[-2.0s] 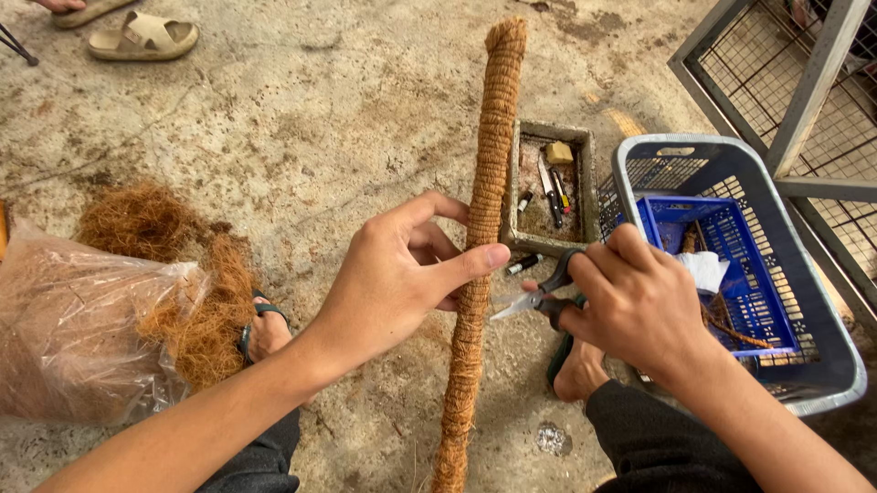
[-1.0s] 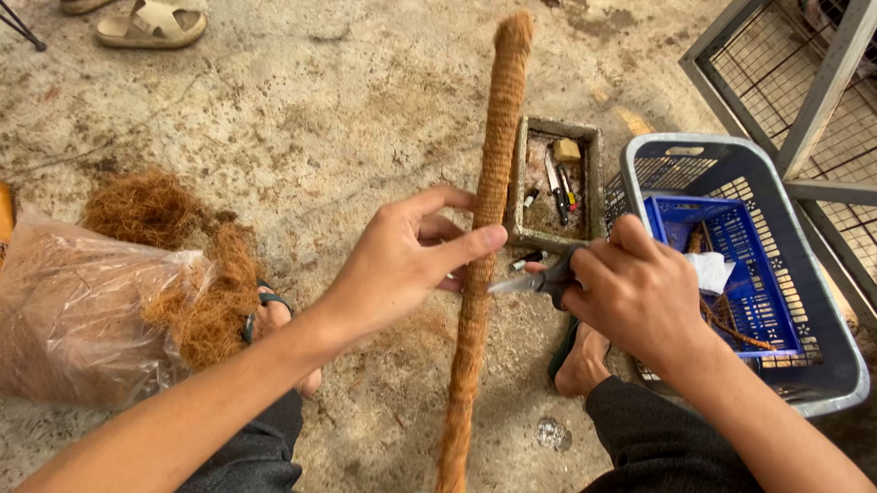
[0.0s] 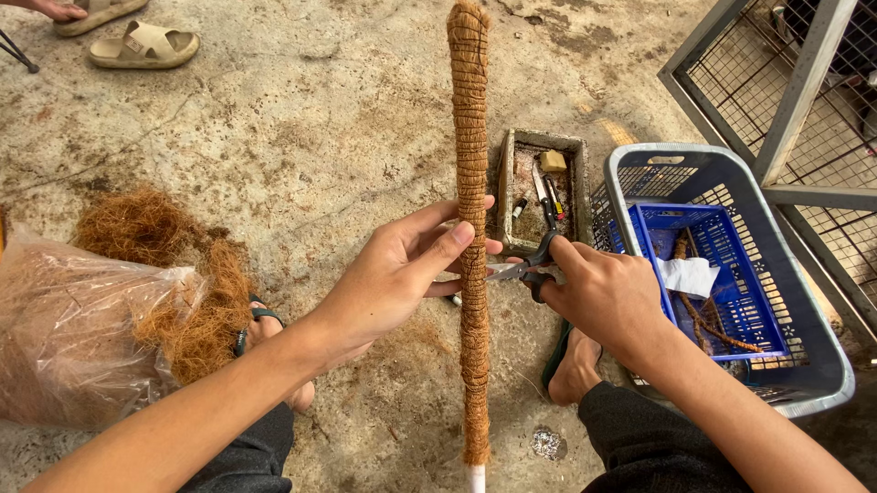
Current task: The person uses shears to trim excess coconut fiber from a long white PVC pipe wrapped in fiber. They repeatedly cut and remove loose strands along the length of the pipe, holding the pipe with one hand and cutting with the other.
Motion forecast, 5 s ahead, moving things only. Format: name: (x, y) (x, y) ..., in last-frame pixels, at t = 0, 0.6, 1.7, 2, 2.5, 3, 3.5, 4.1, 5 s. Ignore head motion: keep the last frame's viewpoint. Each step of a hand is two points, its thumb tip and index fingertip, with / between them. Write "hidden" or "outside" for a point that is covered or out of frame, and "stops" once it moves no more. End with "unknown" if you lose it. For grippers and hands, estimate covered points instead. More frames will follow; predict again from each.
white PVC pipe wrapped in coconut fiber: (473, 246) (480, 252) (356, 175) (325, 189) (319, 189) (371, 135) (320, 145) (449, 289) (461, 296)
black-handled shears: (528, 271) (529, 281) (533, 254) (529, 252) (543, 260) (606, 234) (591, 246) (614, 229) (622, 352)
left hand: (468, 232)/(491, 206) (477, 236)/(503, 212) (362, 176)/(357, 166) (331, 188)/(327, 173) (325, 179)/(314, 186) (343, 115)/(357, 125) (265, 101)/(288, 126) (466, 303)/(435, 301) (497, 294)/(498, 318)
right hand: (548, 278)/(562, 266) (545, 285)/(569, 283) (514, 268)/(563, 267) (515, 268)/(559, 265) (522, 274)/(574, 274) (562, 231)/(563, 244) (551, 233)/(559, 218) (579, 234)/(592, 226) (668, 424)/(602, 438)

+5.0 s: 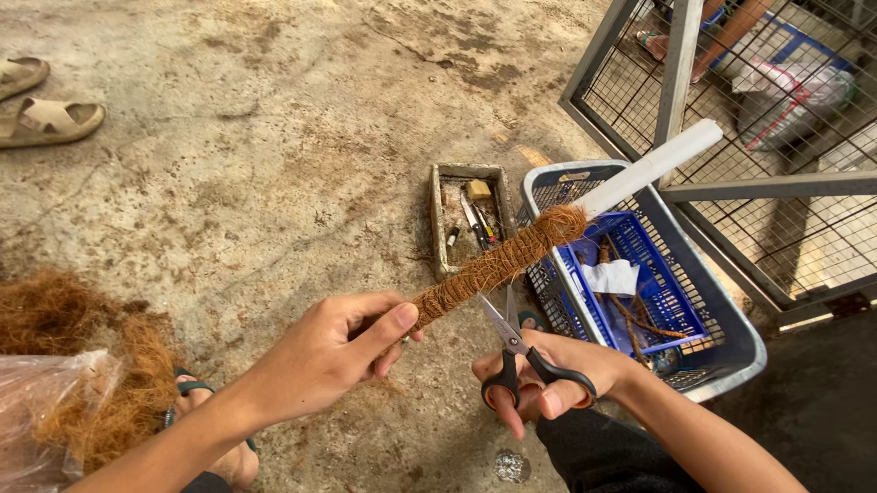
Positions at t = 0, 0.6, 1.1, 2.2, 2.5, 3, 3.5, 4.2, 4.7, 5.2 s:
white PVC pipe wrapped in coconut fiber: (377, 326) (389, 340) (366, 321) (367, 327) (365, 330) (368, 318) (369, 332) (381, 325) stops
black-handled shears: (521, 351) (537, 332) (507, 286) (508, 267) (508, 264) (503, 272) (499, 269) (475, 288) stops
left hand: (407, 319)/(418, 340) (415, 331)/(420, 353) (409, 304)/(409, 302) (419, 304)/(408, 304) (419, 307)/(406, 313) (414, 296)/(402, 307) (421, 312)/(407, 321) (400, 305)/(412, 309) stops
right hand: (556, 406)/(522, 433) (549, 388)/(553, 409) (507, 302)/(542, 300) (521, 287)/(550, 289) (522, 285)/(555, 289) (510, 290)/(542, 302) (482, 286)/(540, 298) (458, 314)/(517, 307) (486, 310)/(521, 309) (471, 311)/(520, 312)

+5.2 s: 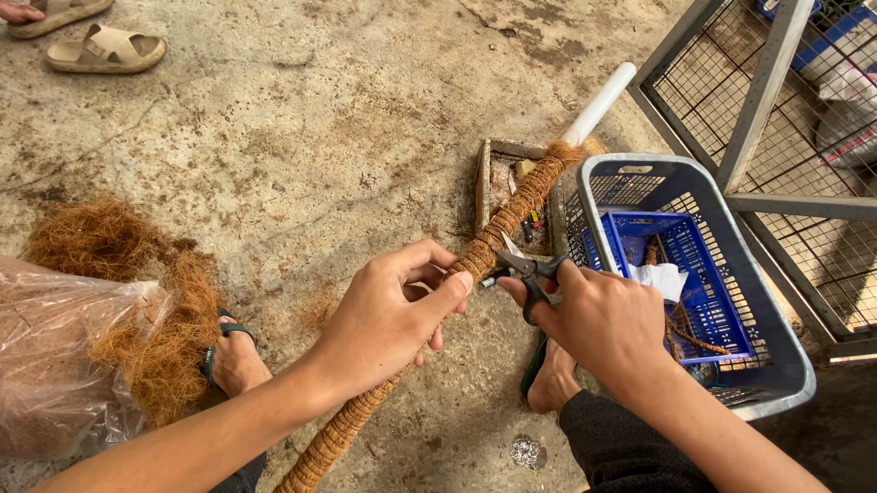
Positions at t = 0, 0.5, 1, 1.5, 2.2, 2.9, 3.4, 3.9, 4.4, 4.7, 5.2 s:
white PVC pipe wrapped in coconut fiber: (432, 301) (433, 300) (441, 297) (439, 301) (412, 285) (428, 164) (435, 200) (468, 231) (478, 237) (478, 243) (461, 247)
black-handled shears: (530, 270) (540, 267) (535, 272) (539, 269) (582, 295) (546, 261) (528, 278) (517, 280) (515, 297) (512, 302) (495, 305)
left hand: (466, 285)/(464, 290) (457, 273)/(458, 287) (469, 296)/(463, 295) (468, 297)/(464, 288) (453, 283)/(454, 252) (432, 213)/(387, 153) (442, 240)/(454, 239) (455, 273)/(468, 265) (467, 283)/(473, 279) (469, 279)/(471, 277) (459, 274)/(452, 273)
right hand: (521, 298)/(573, 308) (512, 292)/(572, 305) (513, 289)/(570, 300) (518, 284)/(587, 303) (554, 261)/(588, 252) (498, 298)/(495, 305) (484, 324)/(482, 325) (535, 294)/(554, 267) (546, 299)/(552, 272) (547, 303)/(563, 283) (539, 310)/(562, 304)

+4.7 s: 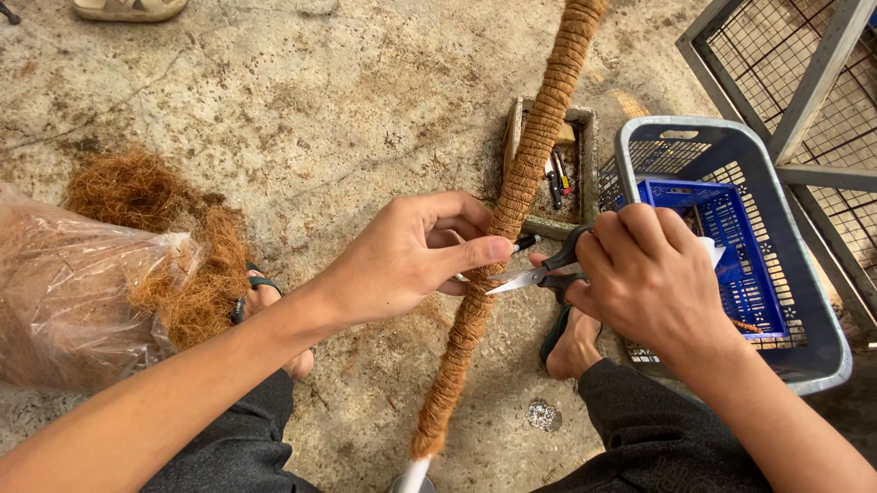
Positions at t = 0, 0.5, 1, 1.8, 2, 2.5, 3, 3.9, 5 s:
white PVC pipe wrapped in coconut fiber: (513, 208) (493, 213) (482, 212) (466, 215) (461, 213) (453, 219) (452, 225) (449, 230) (463, 241)
black-handled shears: (544, 274) (526, 277) (526, 270) (524, 302) (518, 302) (511, 305) (508, 312) (524, 301) (531, 283)
left hand: (502, 247)/(503, 245) (491, 242)/(482, 241) (483, 237)/(474, 238) (473, 210)/(464, 216) (466, 203)/(457, 212) (462, 212)/(446, 225) (460, 219)/(438, 232) (457, 219)/(437, 231) (473, 223)/(455, 233)
right hand: (583, 277)/(602, 256) (573, 284)/(599, 278) (567, 267)/(592, 269) (557, 311)/(582, 287) (555, 323)/(573, 298) (551, 346)/(578, 302) (551, 348)/(580, 317) (559, 312)/(596, 301) (562, 301)/(583, 280)

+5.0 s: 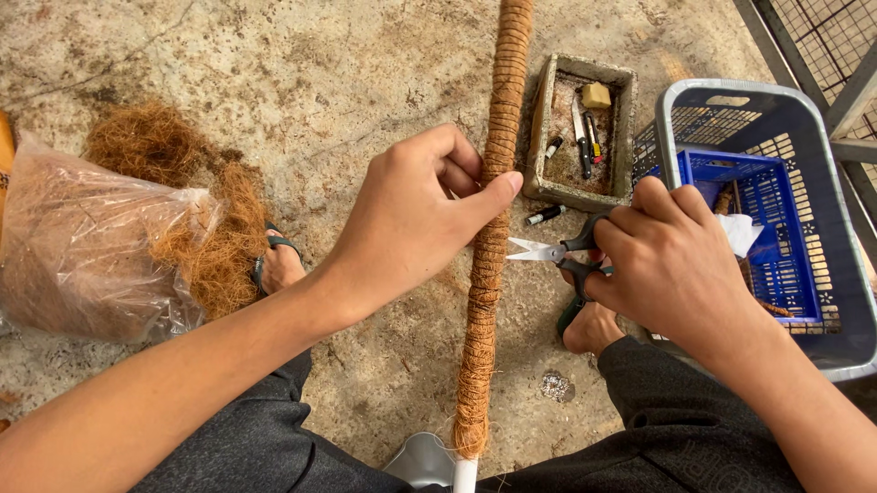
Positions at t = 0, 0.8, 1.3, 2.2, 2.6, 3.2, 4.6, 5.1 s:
white PVC pipe wrapped in coconut fiber: (496, 205) (490, 197) (488, 192) (487, 187) (489, 186) (493, 195) (521, 188) (530, 200)
black-handled shears: (563, 255) (555, 272) (587, 235) (547, 272) (550, 266) (559, 250) (583, 252) (618, 261)
left hand: (509, 186)/(487, 196) (504, 177)/(484, 183) (501, 172)/(481, 180) (502, 171)/(482, 175) (503, 173)/(482, 176) (506, 179)/(487, 181) (557, 213)/(526, 212) (531, 187)/(538, 197)
right hand: (596, 276)/(621, 254) (592, 283)/(601, 256) (607, 263)/(638, 257) (579, 314)/(600, 290) (591, 276)/(606, 276) (593, 264)/(612, 261) (528, 296)/(551, 313) (560, 286)/(579, 260)

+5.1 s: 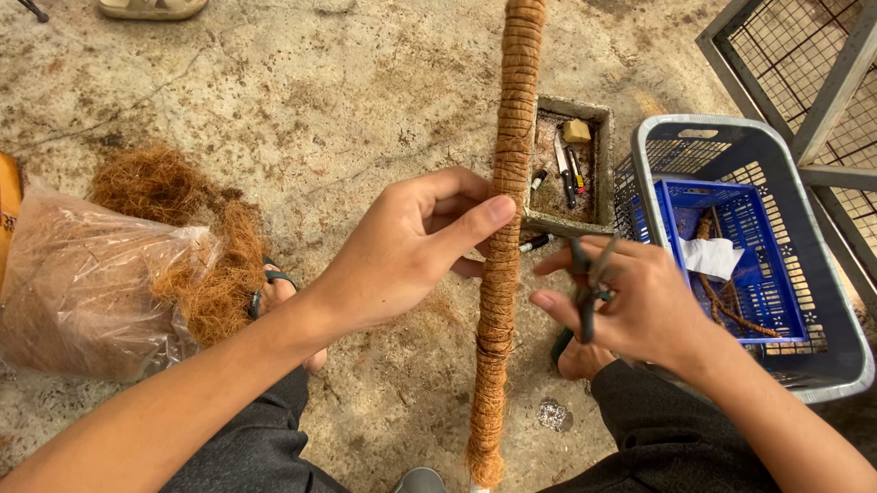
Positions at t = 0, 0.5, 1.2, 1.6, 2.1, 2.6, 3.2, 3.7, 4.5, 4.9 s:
white PVC pipe wrapped in coconut fiber: (507, 226) (508, 232) (497, 227) (498, 236) (503, 245) (494, 244) (496, 247) (480, 251) (468, 279) (477, 274)
black-handled shears: (593, 281) (557, 283) (553, 277) (556, 272) (558, 276) (559, 269) (552, 282) (549, 277) (535, 291) (535, 292)
left hand: (506, 215)/(515, 223) (504, 214)/(521, 221) (497, 212)/(504, 223) (500, 210)/(510, 223) (505, 218)/(515, 234) (497, 217)/(504, 228) (507, 242)/(488, 249) (497, 233)/(478, 246) (489, 257)/(457, 265) (496, 258)/(463, 267)
right hand: (541, 305)/(559, 281) (584, 280)/(598, 272) (581, 279)/(607, 281) (582, 274)/(610, 278) (568, 266)/(609, 280) (568, 269)/(615, 279) (559, 268)/(619, 285) (574, 280)/(606, 282) (559, 292)/(604, 292) (562, 306)/(587, 288)

